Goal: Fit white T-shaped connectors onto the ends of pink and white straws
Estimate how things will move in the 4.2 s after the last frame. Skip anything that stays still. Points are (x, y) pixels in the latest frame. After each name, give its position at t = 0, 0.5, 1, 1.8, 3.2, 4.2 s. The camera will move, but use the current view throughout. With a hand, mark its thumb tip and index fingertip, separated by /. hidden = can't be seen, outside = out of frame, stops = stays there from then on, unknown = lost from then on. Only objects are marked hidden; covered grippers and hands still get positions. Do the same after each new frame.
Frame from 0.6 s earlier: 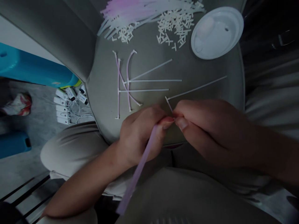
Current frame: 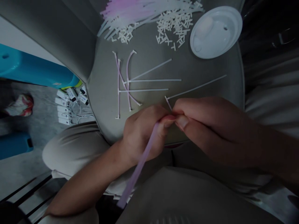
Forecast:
pink and white straws joined by a white T-connector: (164, 119) (170, 117) (169, 116) (168, 120) (167, 124) (165, 114)
left hand: (173, 117)/(174, 123) (170, 116)/(169, 129) (162, 111)/(167, 121) (167, 115)/(168, 129) (175, 119)/(176, 122) (165, 97)/(165, 119)
right hand: (176, 116)/(191, 135) (175, 113)/(196, 133) (176, 114)/(192, 133) (173, 123)/(198, 138) (173, 118)/(198, 134) (166, 118)/(186, 136)

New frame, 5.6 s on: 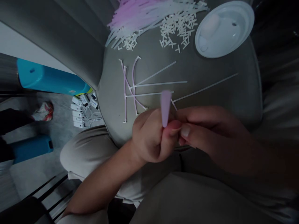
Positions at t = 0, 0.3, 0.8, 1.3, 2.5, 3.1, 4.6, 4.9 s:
pink and white straws joined by a white T-connector: (167, 124) (173, 127) (170, 119) (168, 120) (172, 113) (171, 112) (176, 116) (175, 116)
left hand: (179, 123)/(175, 134) (174, 126)/(171, 134) (181, 123)/(177, 130) (177, 124)/(173, 134) (169, 106)/(171, 122) (169, 99)/(165, 126) (176, 113)/(178, 121) (174, 113)/(175, 123)
right hand: (175, 129)/(198, 140) (185, 130)/(206, 144) (180, 127)/(211, 136) (174, 128)/(180, 146) (176, 119)/(199, 136) (177, 120)/(186, 134) (173, 120)/(182, 137) (175, 123)/(191, 138)

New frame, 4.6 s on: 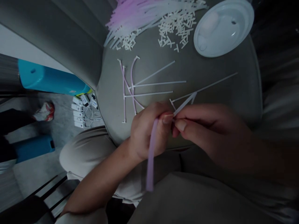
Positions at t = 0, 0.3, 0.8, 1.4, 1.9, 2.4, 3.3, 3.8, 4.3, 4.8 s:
pink and white straws joined by a white T-connector: (173, 116) (172, 116) (173, 116) (173, 116) (171, 120) (172, 118) (179, 123) (175, 124) (176, 114) (173, 120)
left hand: (173, 113)/(176, 121) (171, 113)/(173, 123) (173, 115)/(170, 125) (173, 114)/(171, 125) (170, 107)/(168, 133) (170, 105)/(170, 130) (204, 128)/(192, 119) (179, 125)/(173, 139) unknown
right hand: (171, 121)/(180, 137) (173, 123)/(188, 138) (172, 123)/(182, 139) (171, 123)/(183, 139) (174, 125)/(203, 138) (174, 123)/(200, 138) (175, 136)/(204, 149) (173, 139)/(207, 151) (181, 115)/(210, 142) (175, 119)/(194, 138)

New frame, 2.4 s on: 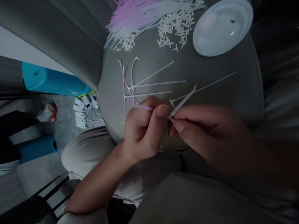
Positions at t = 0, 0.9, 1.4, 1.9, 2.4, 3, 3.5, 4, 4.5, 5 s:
pink and white straws joined by a white T-connector: (171, 117) (177, 122) (174, 123) (175, 113) (172, 119) (173, 115) (175, 117) (174, 119) (173, 120) (167, 122)
left hand: (168, 104)/(169, 129) (202, 126)/(191, 118) (177, 124)/(172, 138) unknown
right hand: (173, 123)/(199, 137) (174, 136)/(203, 148) (172, 139)/(206, 150) (180, 114)/(208, 141) (174, 118)/(193, 137) (174, 123)/(196, 136) (174, 124)/(200, 138) (172, 124)/(195, 138) (173, 130)/(199, 142) (167, 131)/(193, 144)

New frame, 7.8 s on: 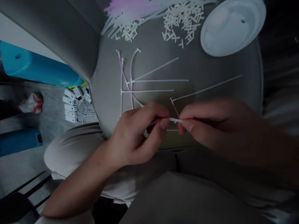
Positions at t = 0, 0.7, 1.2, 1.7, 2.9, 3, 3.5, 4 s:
pink and white straws joined by a white T-connector: (174, 120) (176, 124) (177, 126) (179, 126) (178, 127) (179, 129) stops
left hand: (170, 120)/(171, 126) (172, 122)/(173, 130) (174, 125)/(176, 136) (173, 127)/(176, 130) (172, 130)/(172, 125) (172, 132)/(173, 125) (169, 133)/(173, 127) (168, 132)/(171, 128)
right hand: (185, 123)/(206, 138) (181, 129)/(203, 137) (181, 130)/(204, 136) (181, 130)/(202, 136) (183, 128)/(194, 144) (181, 129)/(187, 145) (176, 129)/(186, 144) (177, 132)/(191, 140)

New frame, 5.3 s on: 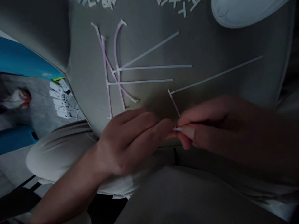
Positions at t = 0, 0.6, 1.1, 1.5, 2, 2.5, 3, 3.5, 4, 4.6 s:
pink and white straws joined by a white T-connector: (177, 129) (177, 141) (174, 145) (173, 135) (172, 133) (174, 143) (174, 130) (171, 126) (169, 125) (169, 129)
left hand: (167, 134)/(170, 127) (165, 144)/(170, 137) (166, 149)/(168, 141) (165, 140)/(171, 139) (165, 137)/(168, 139) (167, 147)/(162, 156) (167, 136)/(171, 136) (162, 129)/(163, 140) (163, 127)/(161, 141) (159, 130)/(157, 143)
right hand: (177, 132)/(209, 149) (177, 143)/(193, 159) (172, 143)/(188, 169) (173, 139)/(206, 153) (173, 138)/(196, 158) (173, 145)/(192, 160) (178, 131)/(193, 151) (175, 130)/(187, 148) (170, 125)/(178, 143) (173, 131)/(182, 145)

